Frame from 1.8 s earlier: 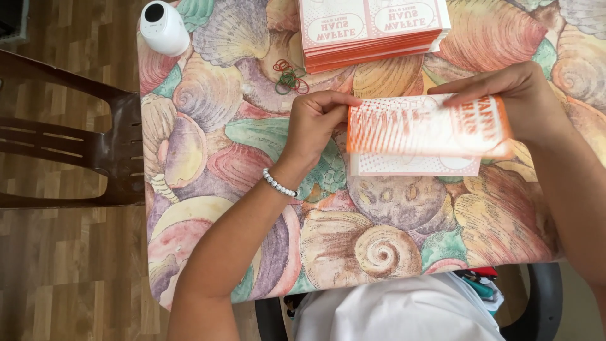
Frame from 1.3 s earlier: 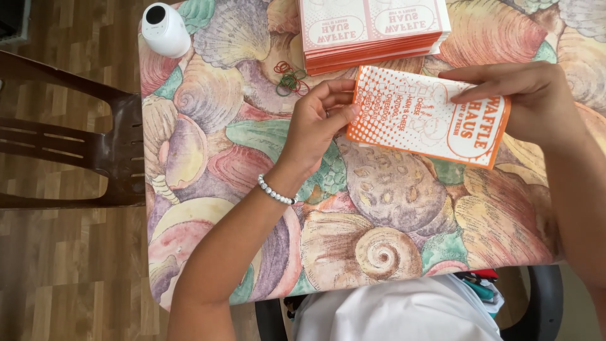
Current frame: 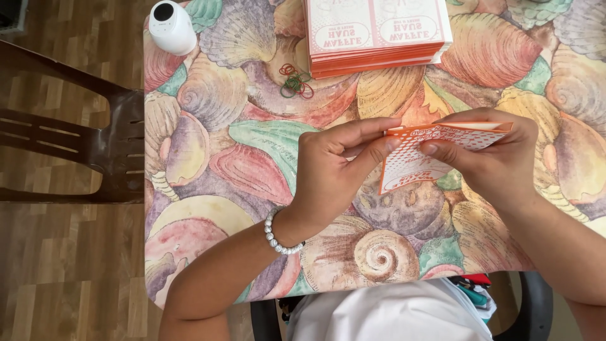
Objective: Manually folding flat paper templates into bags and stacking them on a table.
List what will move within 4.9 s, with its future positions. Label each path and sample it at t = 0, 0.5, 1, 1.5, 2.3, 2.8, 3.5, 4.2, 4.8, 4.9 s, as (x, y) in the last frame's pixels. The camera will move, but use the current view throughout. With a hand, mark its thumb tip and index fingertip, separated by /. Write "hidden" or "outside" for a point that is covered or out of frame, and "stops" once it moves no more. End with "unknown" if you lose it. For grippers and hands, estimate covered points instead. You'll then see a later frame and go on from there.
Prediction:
orange and white folded paper bag: (437, 152) (438, 150) (388, 145) (387, 154) (416, 145) (420, 156) (414, 161) (403, 131) (400, 126) (401, 125)
left hand: (394, 143)/(397, 123) (393, 140)/(396, 126) (380, 127)/(387, 124) (372, 122)/(368, 127) (369, 141)/(371, 139) (382, 141)/(382, 143) (375, 124)/(377, 126) (355, 120)/(356, 111) (368, 153)/(373, 132) (368, 161)/(373, 133)
right hand: (424, 146)/(442, 128) (425, 147)/(444, 130) (431, 166)/(448, 153) (423, 193)/(431, 157) (449, 151)/(460, 125) (469, 156)/(478, 144) (430, 108)/(441, 92) (362, 140)/(375, 139) (380, 167)/(381, 166) (379, 166)/(377, 162)

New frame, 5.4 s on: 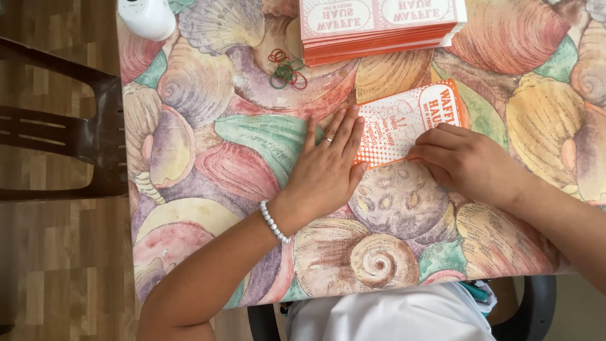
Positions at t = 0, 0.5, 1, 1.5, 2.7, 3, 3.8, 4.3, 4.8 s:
orange and white folded paper bag: (402, 124) (403, 123) (404, 122) (403, 126) (394, 128) (395, 130) (417, 136) (435, 118) outside
left hand: (371, 164)/(364, 120) (371, 164)/(363, 117) (373, 164)/(365, 116) (371, 164)/(364, 117) (368, 166)/(361, 117) (367, 167)/(362, 120) (361, 108)/(361, 112) (367, 96)/(369, 103) (332, 32)/(323, 29)
right hand: (415, 163)/(409, 155) (446, 157)/(427, 150) (446, 154)/(441, 149) (442, 154)/(440, 150) (426, 166)/(418, 159) (416, 147)/(410, 138) (418, 109)/(413, 81) (508, 108)/(515, 60) outside

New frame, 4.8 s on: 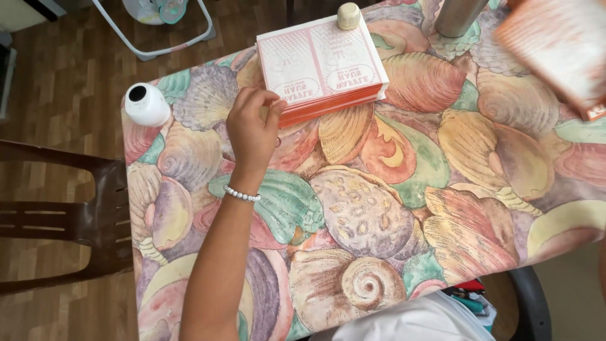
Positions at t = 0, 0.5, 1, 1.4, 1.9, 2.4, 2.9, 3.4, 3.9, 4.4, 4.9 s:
thin bunch of flat printed paper templates: (321, 61) (321, 61) (321, 61) (303, 63) (303, 64) (302, 63) (300, 63) (297, 65) (301, 64) (281, 90) (282, 94)
small cream paperweight: (348, 16) (348, 16) (348, 16) (348, 16) (348, 16) (348, 16) (348, 16) (348, 16) (348, 16) (329, 44) (334, 24)
left hand: (289, 103)/(283, 102) (281, 112)/(283, 104) (277, 105)/(281, 103) (281, 104)/(269, 90) (279, 104)/(279, 102) (278, 99)/(278, 99) (278, 101)/(258, 89) (281, 102)/(270, 102) (283, 108)/(280, 100) (254, 95)/(256, 92) (250, 98)/(250, 108)
right hand: (501, 83)/(505, 93) (463, 72)/(474, 50) (305, 101)/(297, 100) (302, 96)/(304, 97) (304, 87)/(318, 81) (304, 94)/(300, 90) (302, 89)/(305, 93) (293, 105)/(298, 96) (299, 93)/(288, 71) (281, 128)/(273, 96) (334, 31)/(326, 22)

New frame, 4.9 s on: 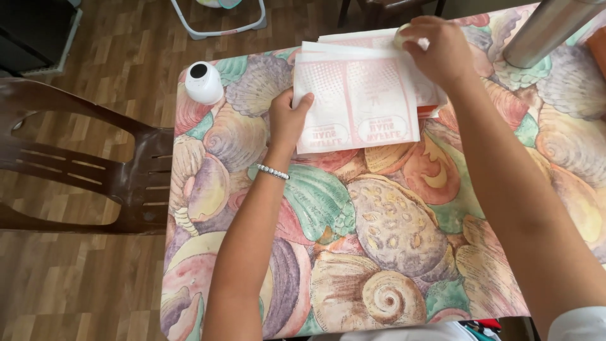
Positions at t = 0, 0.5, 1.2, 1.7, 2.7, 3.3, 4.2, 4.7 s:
thin bunch of flat printed paper templates: (356, 99) (390, 99) (400, 109) (401, 113) (403, 116) (401, 121) (408, 204) (407, 205)
small cream paperweight: (404, 37) (417, 36) (417, 36) (417, 36) (417, 36) (417, 36) hidden hidden
left hand: (310, 96)/(309, 106) (338, 104)/(335, 95) (342, 109)/(344, 100) (344, 112)/(350, 111) (344, 119)/(347, 117) (344, 123)/(346, 117) (347, 164)/(352, 157) (345, 164)/(350, 163)
right hand: (406, 44)/(400, 34) (440, 100)/(449, 70) (446, 119)/(457, 94) (437, 119)/(455, 103) (439, 113)/(495, 60) (389, 82)/(396, 88) (387, 159)/(382, 154) (386, 160)/(386, 158)

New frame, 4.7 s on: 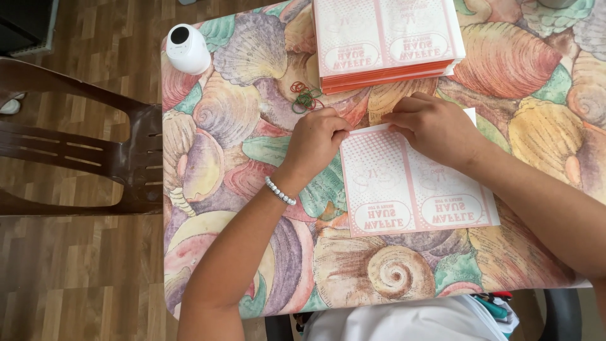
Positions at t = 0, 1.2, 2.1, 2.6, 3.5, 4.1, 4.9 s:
left hand: (345, 133)/(350, 132) (353, 136)/(346, 146) (353, 134)/(345, 144) (342, 139)/(344, 144) (359, 152)/(367, 138) (353, 137)/(361, 139) (362, 128)/(364, 114)
right hand: (391, 126)/(390, 123) (396, 142)/(393, 140) (396, 141)/(385, 138) (396, 141)/(380, 137) (406, 135)/(407, 137) (424, 122)/(411, 124) (429, 128)/(427, 131)

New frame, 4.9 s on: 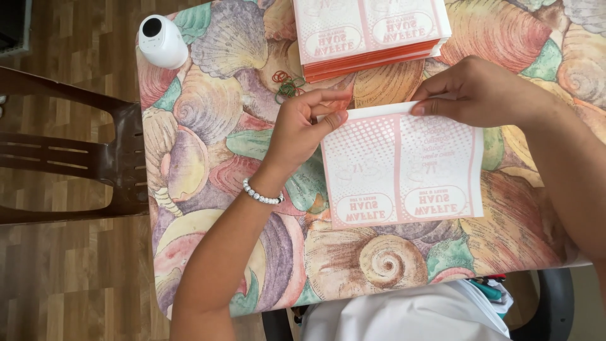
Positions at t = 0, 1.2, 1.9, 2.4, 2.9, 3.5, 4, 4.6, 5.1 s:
thin bunch of flat printed paper templates: (400, 163) (376, 89) (370, 86) (369, 87) (368, 81) (372, 92) (369, 93) (402, 160) (401, 178)
left hand: (348, 115)/(349, 100) (294, 82)/(305, 76) (287, 89)/(292, 101) (289, 93)/(291, 116) (289, 92)/(298, 91) (289, 95)/(294, 110) (297, 100)/(304, 99) (319, 146)/(327, 134) (336, 139)/(341, 135)
right hand: (417, 112)/(416, 115) (436, 65)/(448, 26) (424, 72)/(436, 35) (423, 71)/(435, 32) (430, 65)/(438, 35) (431, 69)/(435, 51) (368, 83)/(393, 13) (374, 86)/(375, 88) (372, 129)/(368, 123)

